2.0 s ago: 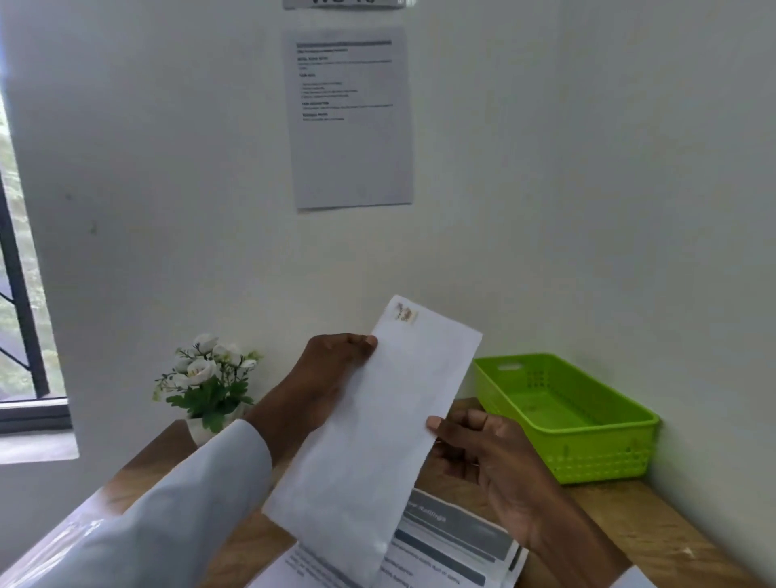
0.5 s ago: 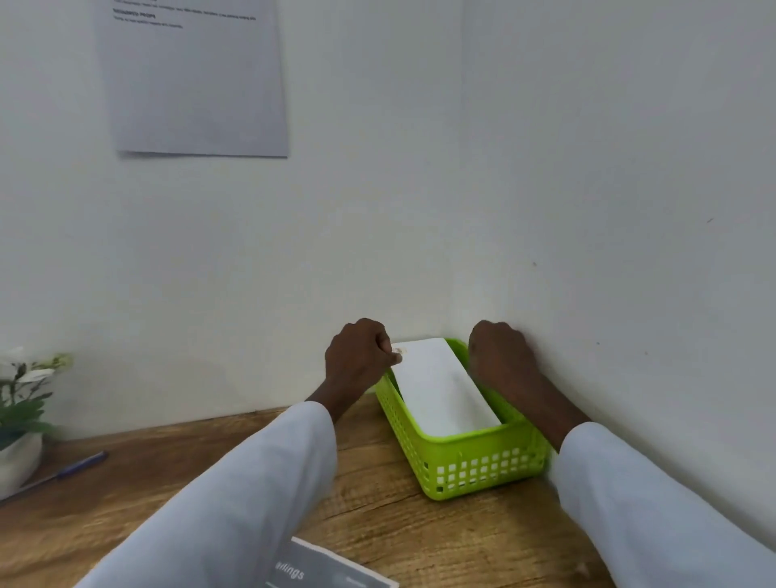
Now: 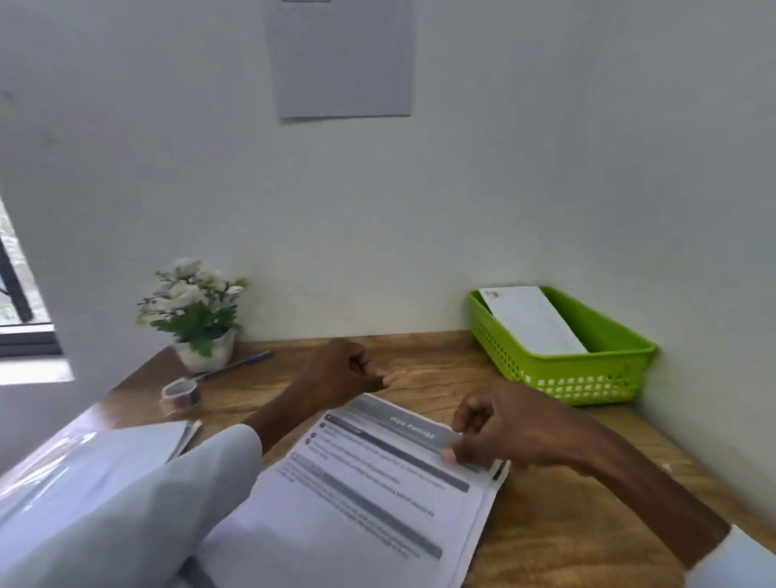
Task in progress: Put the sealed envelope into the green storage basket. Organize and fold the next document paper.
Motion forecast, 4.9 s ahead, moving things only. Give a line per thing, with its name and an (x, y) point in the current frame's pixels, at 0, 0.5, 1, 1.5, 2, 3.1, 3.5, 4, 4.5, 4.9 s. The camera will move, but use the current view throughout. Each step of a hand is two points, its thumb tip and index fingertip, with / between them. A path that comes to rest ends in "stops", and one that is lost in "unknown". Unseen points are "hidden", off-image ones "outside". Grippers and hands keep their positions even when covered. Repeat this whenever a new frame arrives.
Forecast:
Wipe Railings printed sheet: (352, 515) (353, 486) (389, 460) (367, 463) (360, 424) (371, 373) (393, 445) (390, 467) (363, 414) (371, 369)
stack of printed papers: (487, 503) outside (353, 551) (301, 573) (323, 541) (344, 473) stops
left hand: (391, 382)/(368, 381) (331, 417)/(313, 392) (302, 394)/(287, 376) (297, 389)/(293, 368) (282, 347)/(266, 335) (271, 364)/(293, 349) (330, 403)/(327, 395) (345, 393)/(349, 394) (298, 356)/(312, 365) (308, 374)/(313, 359)
right hand: (443, 456)/(455, 439) (420, 437)/(418, 403) (416, 391)/(430, 360) (415, 386)/(423, 362) (396, 373)/(399, 358) (441, 331)/(413, 345) (399, 390)/(403, 370) (361, 390)/(364, 395) (411, 365)/(409, 373) (411, 361)/(405, 356)

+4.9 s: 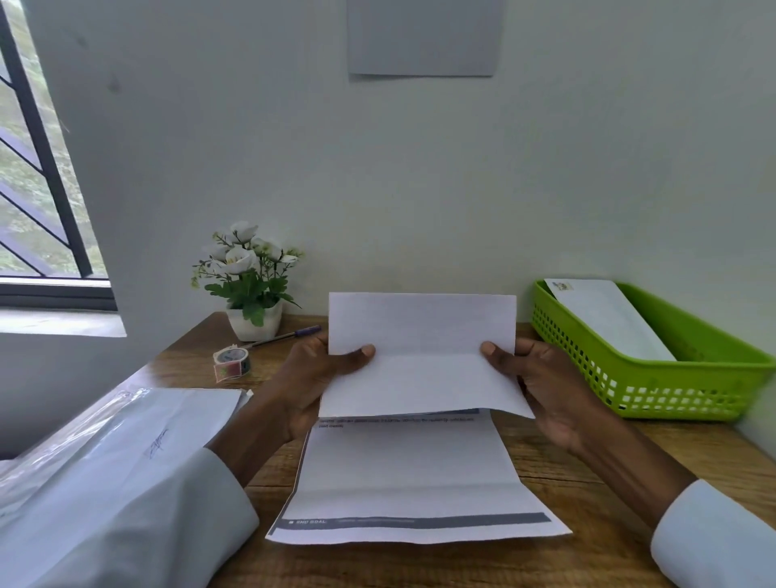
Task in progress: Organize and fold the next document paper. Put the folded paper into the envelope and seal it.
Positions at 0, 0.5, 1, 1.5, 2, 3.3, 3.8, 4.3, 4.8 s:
Wipe Railings printed sheet: (422, 354) (425, 375) (416, 434) (407, 420) (412, 403) (412, 418) (422, 412) stops
white envelope with handwriting: (121, 473) (121, 473) (121, 473) (121, 473) (121, 473) (121, 473) (121, 473) (45, 514) (172, 428)
left hand: (371, 353)/(374, 339) (334, 343)/(358, 351) (410, 403)/(407, 402) (406, 381)/(410, 381) (367, 378)/(367, 368) (359, 357)/(358, 366) (253, 325)/(251, 327) (207, 301)/(205, 313) (174, 279)/(173, 294)
right hand: (483, 350)/(475, 345) (521, 345)/(489, 354) (440, 386)/(449, 377) (432, 374)/(440, 383) (476, 377)/(483, 382) (368, 374)/(371, 374) (283, 374)/(284, 372) (204, 401)/(216, 381) (184, 407)/(191, 372)

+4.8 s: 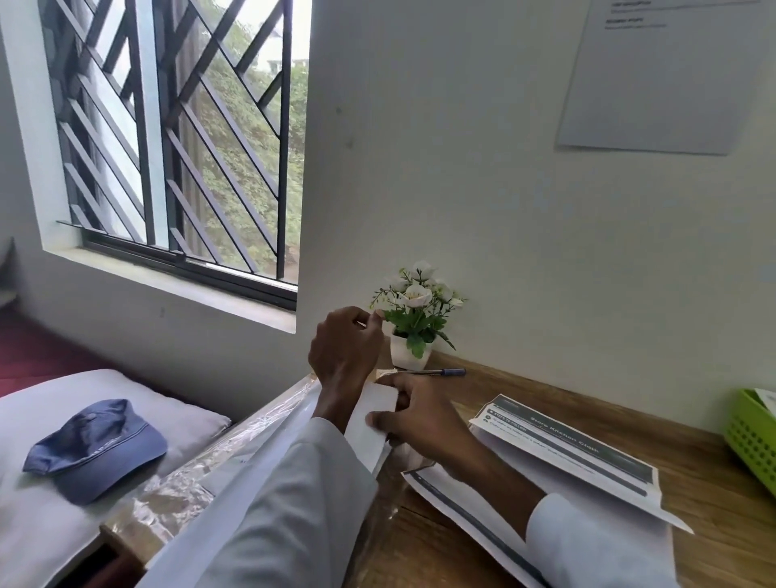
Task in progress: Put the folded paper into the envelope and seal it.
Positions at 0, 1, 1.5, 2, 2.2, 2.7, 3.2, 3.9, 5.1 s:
Wipe Railings printed sheet: (570, 479) (570, 479) (570, 479) (570, 479) (570, 479) (570, 479) (586, 497) (662, 467) (684, 468)
white envelope with handwriting: (361, 434) (519, 412) (546, 431) (543, 429) (552, 442) (593, 424) (555, 404) (546, 381) (509, 376)
left hand: (377, 305)/(369, 316) (520, 356)/(520, 349) (563, 376)/(569, 391) (552, 371)/(550, 385) (567, 386)/(558, 391) (604, 490)/(617, 365) (555, 450)/(574, 358) (544, 434)/(560, 338) (511, 426)/(529, 332)
right hand: (369, 418)/(373, 388) (651, 400)/(665, 353) (647, 446)/(664, 436) (648, 436)/(645, 422) (637, 442)/(624, 435) (690, 416)/(659, 411) (651, 455)/(637, 450) (686, 465)/(684, 459) (749, 486)/(723, 461)

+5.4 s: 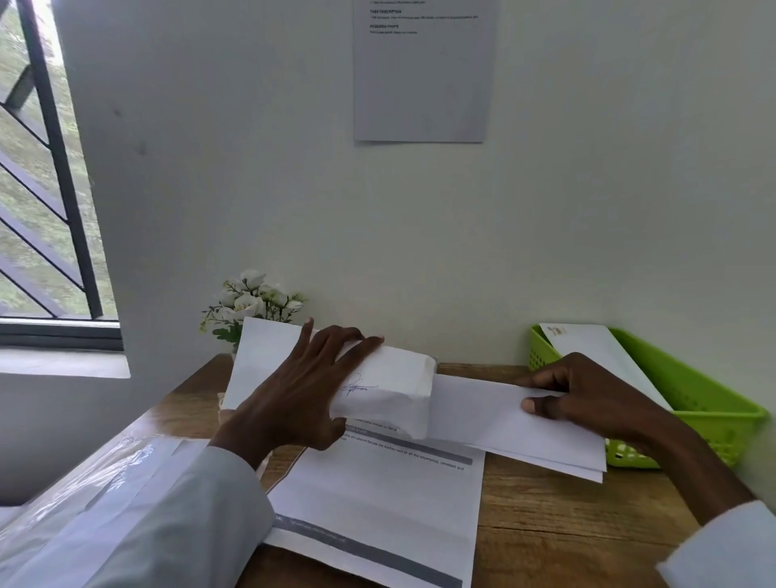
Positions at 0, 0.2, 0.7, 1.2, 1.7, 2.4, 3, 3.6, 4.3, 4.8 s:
white envelope with handwriting: (337, 382) (348, 387) (372, 397) (378, 398) (390, 400) (453, 343) (442, 362) (441, 373) (440, 386) (434, 377)
left hand: (349, 428)/(376, 336) (354, 434)/(388, 343) (379, 441)/(410, 347) (392, 442)/(418, 347) (410, 445)/(433, 348) (447, 371)/(404, 293) (426, 336)/(394, 314) (421, 341)/(418, 323) (435, 356)/(432, 348) (396, 338)/(396, 343)
right hand: (522, 405)/(506, 392) (529, 403)/(512, 389) (478, 396)/(479, 374) (479, 411)/(470, 402) (468, 401)/(476, 382) (461, 362)/(468, 347) (481, 346)/(511, 328) (476, 344)/(481, 325) (461, 357)/(462, 346) (472, 292)/(474, 292)

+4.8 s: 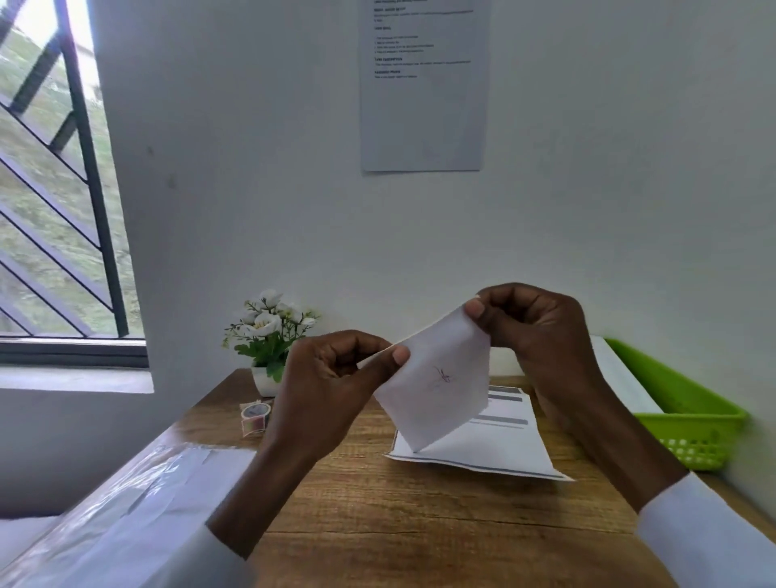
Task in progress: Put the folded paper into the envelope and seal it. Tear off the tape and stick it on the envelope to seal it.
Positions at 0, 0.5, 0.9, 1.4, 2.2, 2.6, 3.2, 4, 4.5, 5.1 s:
white envelope with handwriting: (436, 382) (440, 381) (426, 438) (402, 479) (424, 497) (402, 500) (402, 500) (402, 500) (402, 500) (397, 489)
pink stamp-like tape piece: hidden hidden hidden hidden hidden hidden hidden (269, 407) (422, 399) (480, 442)
left hand: (404, 348)/(404, 353) (345, 302)/(352, 318) (329, 383)/(331, 391) (319, 446)/(322, 434) (384, 502)/(360, 448) (263, 358)/(264, 364) (242, 413)/(257, 403) (253, 414)/(261, 403) (383, 422)/(393, 410) (480, 484)/(461, 434)
right hand: (468, 308)/(470, 308) (448, 347)/(453, 352) (484, 401)/(482, 399) (449, 462)/(452, 427) (448, 497)/(439, 440) (325, 400)/(329, 391) (250, 421)/(242, 412) (268, 404)/(268, 398) (429, 398)/(422, 398) (486, 444)/(483, 442)

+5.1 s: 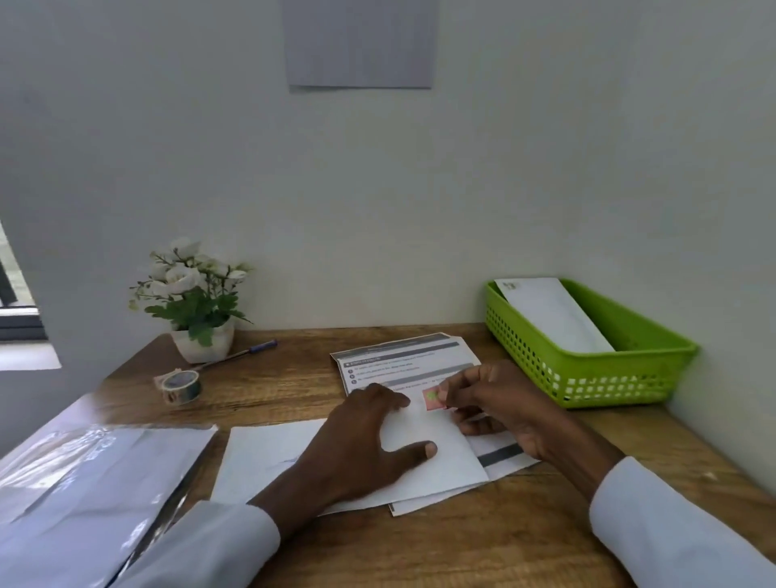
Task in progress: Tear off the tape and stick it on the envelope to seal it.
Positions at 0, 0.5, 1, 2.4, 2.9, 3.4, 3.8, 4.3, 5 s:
white envelope with handwriting: (346, 455) (348, 463) (348, 463) (348, 463) (348, 463) (348, 463) (348, 463) (347, 475) (344, 420)
pink stamp-like tape piece: (434, 398) (434, 410) (432, 412) (430, 414) (432, 421) (432, 416) (434, 418) (430, 416) (431, 323)
left hand: (434, 443)/(414, 391) (432, 448)/(417, 398) (434, 450)/(421, 406) (427, 448)/(423, 399) (428, 447)/(413, 396) (429, 449)/(412, 395) (429, 449)/(412, 395) (420, 438)/(395, 403) (390, 331)/(373, 345)
right hand: (440, 400)/(437, 398) (439, 421)/(436, 408) (431, 417)/(436, 413) (423, 414)/(422, 400) (426, 419)/(414, 409) (457, 419)/(434, 421) (465, 408)/(425, 402) (464, 420)/(431, 422) (470, 384)/(477, 349)

